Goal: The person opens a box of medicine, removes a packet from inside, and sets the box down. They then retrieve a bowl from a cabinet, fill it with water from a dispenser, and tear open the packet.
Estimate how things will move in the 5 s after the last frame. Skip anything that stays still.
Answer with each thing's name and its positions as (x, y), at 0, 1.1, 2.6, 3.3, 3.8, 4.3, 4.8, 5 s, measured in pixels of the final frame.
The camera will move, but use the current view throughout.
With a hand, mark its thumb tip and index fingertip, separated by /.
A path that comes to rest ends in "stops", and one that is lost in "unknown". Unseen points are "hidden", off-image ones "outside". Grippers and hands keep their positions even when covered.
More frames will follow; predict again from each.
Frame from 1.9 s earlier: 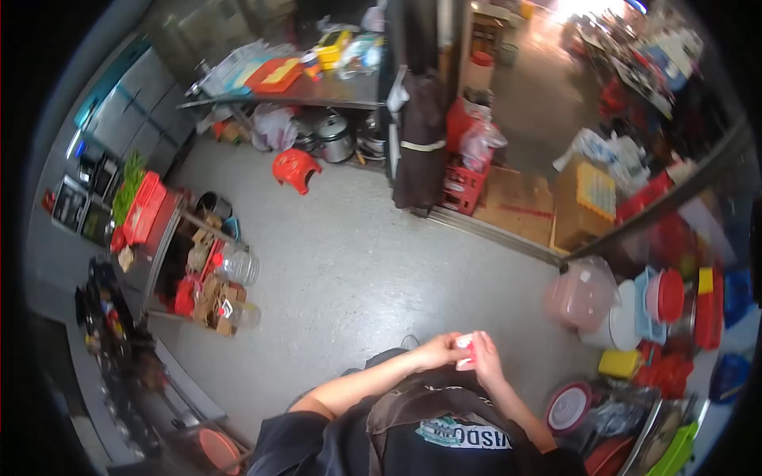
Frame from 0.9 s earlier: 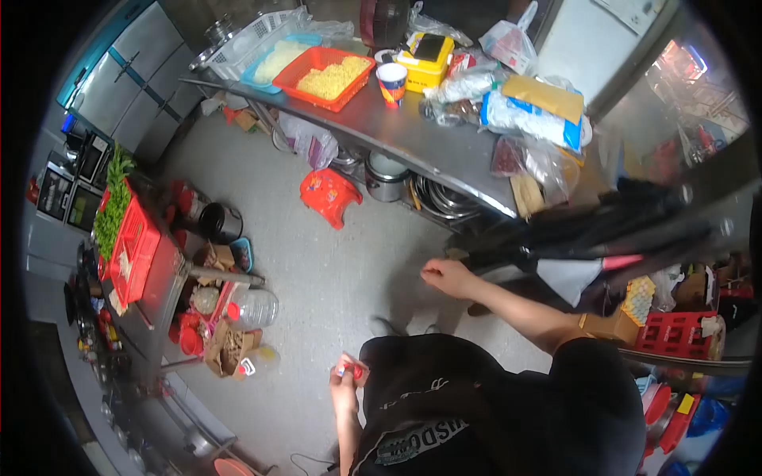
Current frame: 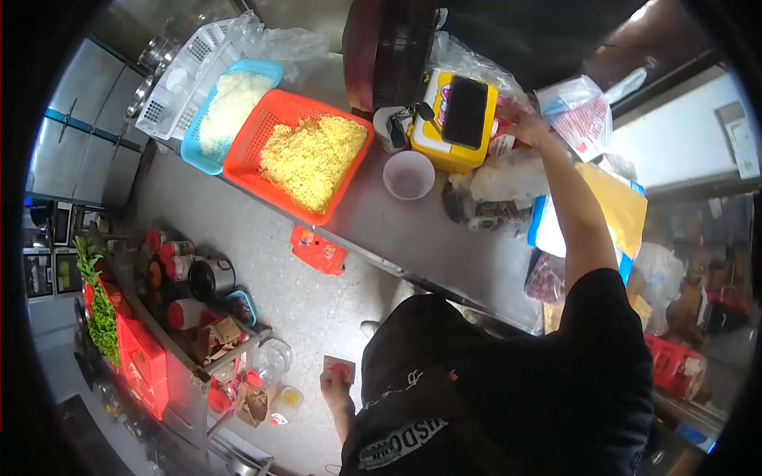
pink medicine packet with red heart: (339, 370) (293, 358) (303, 410) (286, 412) (290, 463) (274, 456) (188, 387) (170, 351)
left hand: (335, 366)/(336, 366) (288, 361)/(289, 357) (298, 412)/(296, 407) (285, 417)/(283, 409) (289, 462)/(287, 459) (267, 452)/(269, 449) (187, 387)/(190, 385) (170, 350)/(173, 350)

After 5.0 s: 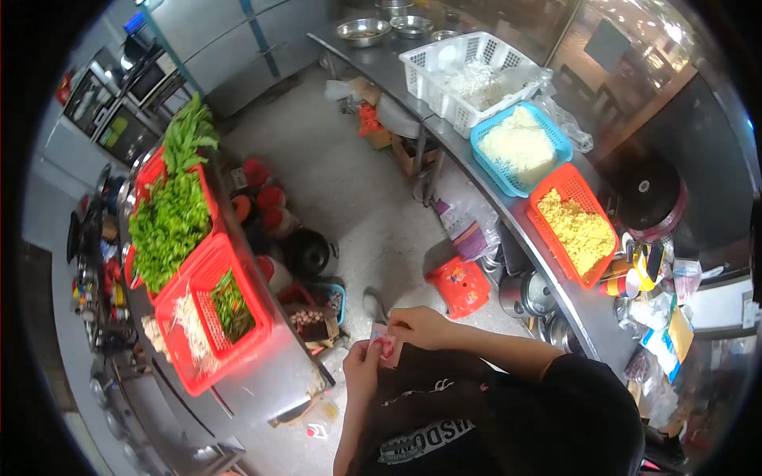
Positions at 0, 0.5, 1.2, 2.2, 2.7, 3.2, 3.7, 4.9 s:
pink medicine packet with red heart: (385, 346) (370, 225) (380, 117) (324, 75) (321, 46) (297, 23) (226, 37) (156, 76)
left hand: (377, 344)/(380, 345) (361, 224)/(364, 224) (373, 117)/(376, 119) (310, 76)/(315, 78) (313, 39)/(315, 41) (286, 21)/(289, 23) (217, 38)/(219, 38) (152, 79)/(153, 80)
right hand: (392, 334)/(394, 328) (373, 203)/(379, 208) (395, 107)/(385, 102) (336, 68)/(335, 77) (332, 46)/(331, 52) (306, 19)/(308, 23) (232, 28)/(230, 35) (152, 75)/(154, 76)

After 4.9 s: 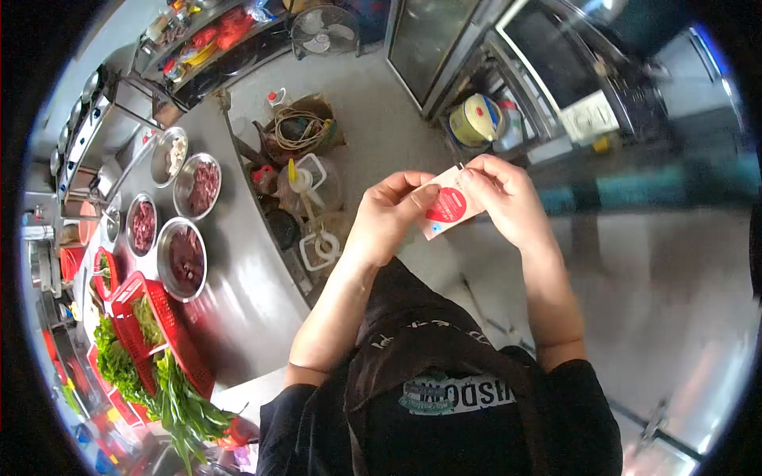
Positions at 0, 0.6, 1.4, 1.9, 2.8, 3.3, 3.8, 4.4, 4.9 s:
pink medicine packet with red heart: (449, 202) (371, 49) outside outside outside outside (277, 77) (297, 43) (284, 45)
left hand: (430, 184)/(434, 183) (356, 41)/(358, 44) outside outside outside outside (267, 77)/(273, 80) (285, 41)/(290, 42) (273, 46)/(277, 48)
right hand: (463, 175)/(459, 182) outside outside unknown

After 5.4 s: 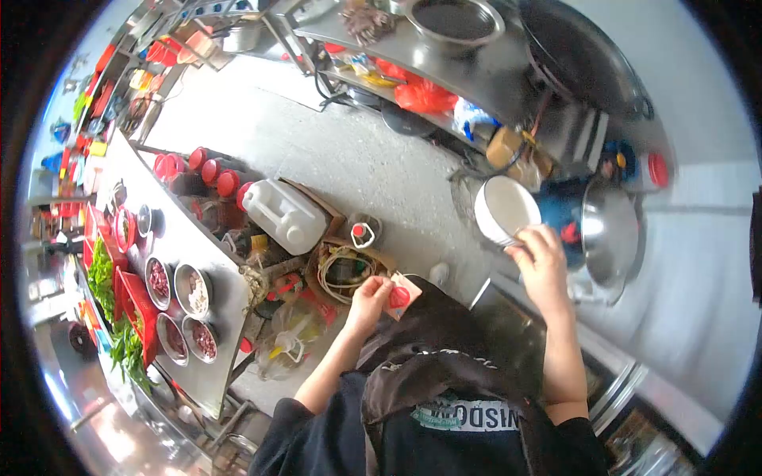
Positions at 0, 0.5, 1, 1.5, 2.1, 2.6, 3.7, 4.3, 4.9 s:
pink medicine packet with red heart: (400, 296) (309, 177) (200, 136) (156, 135) (120, 160) (120, 152) (118, 68) (119, 57) hidden
white bowl with dark rim: (507, 211) (327, 120) (201, 90) (125, 138) (112, 170) (125, 158) (137, 48) (141, 35) (154, 12)
left hand: (389, 281)/(391, 287) (301, 174)/(306, 175) (194, 141)/(196, 142) (151, 142)/(154, 144) (118, 165)/(120, 167) (116, 162)/(120, 160) (115, 73)/(114, 76) (117, 59)/(118, 59) (144, 13)/(149, 5)
right hand: (512, 250)/(521, 237) (355, 130)/(349, 123) (218, 85)/(215, 83) (134, 127)/(132, 126) (117, 154)/(111, 160) (121, 150)/(125, 154) (142, 42)/(143, 44) (144, 31)/(146, 33) (155, 12)/(158, 13)

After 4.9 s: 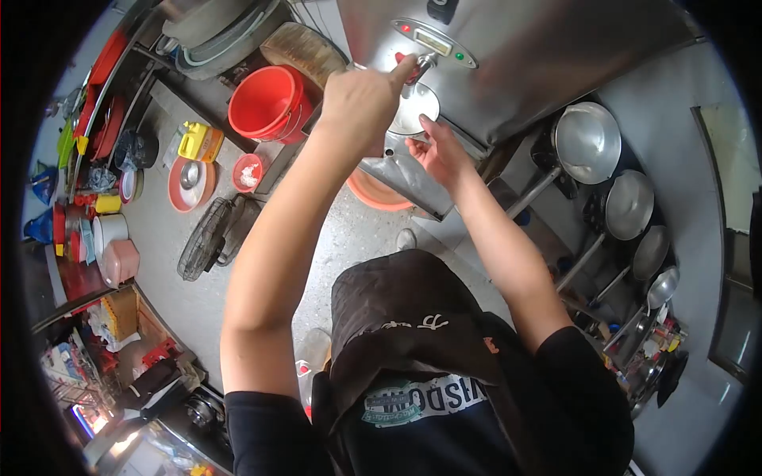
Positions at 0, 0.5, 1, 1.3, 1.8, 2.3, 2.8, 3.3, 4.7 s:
pink medicine packet with red heart: hidden hidden (276, 247) (272, 325) (227, 326) (254, 373) (407, 452) (418, 475) outside
white bowl with dark rim: (413, 109) (410, 107) (397, 145) (309, 137) (154, 84) (206, 227) (363, 453) (372, 464) (372, 464)
left hand: (383, 96)/(412, 59) (364, 119)/(397, 66) (261, 234)/(259, 217) (261, 328)/(265, 327) (223, 335)/(223, 332) (253, 383)/(253, 377) (406, 458)/(406, 455) outside outside/(398, 472)
right hand: (424, 119)/(419, 120) (423, 116)/(422, 119) (416, 147)/(417, 150) (321, 122)/(330, 131) (166, 89)/(165, 63) (206, 210)/(214, 208) (358, 447)/(356, 444) outside/(395, 470) outside

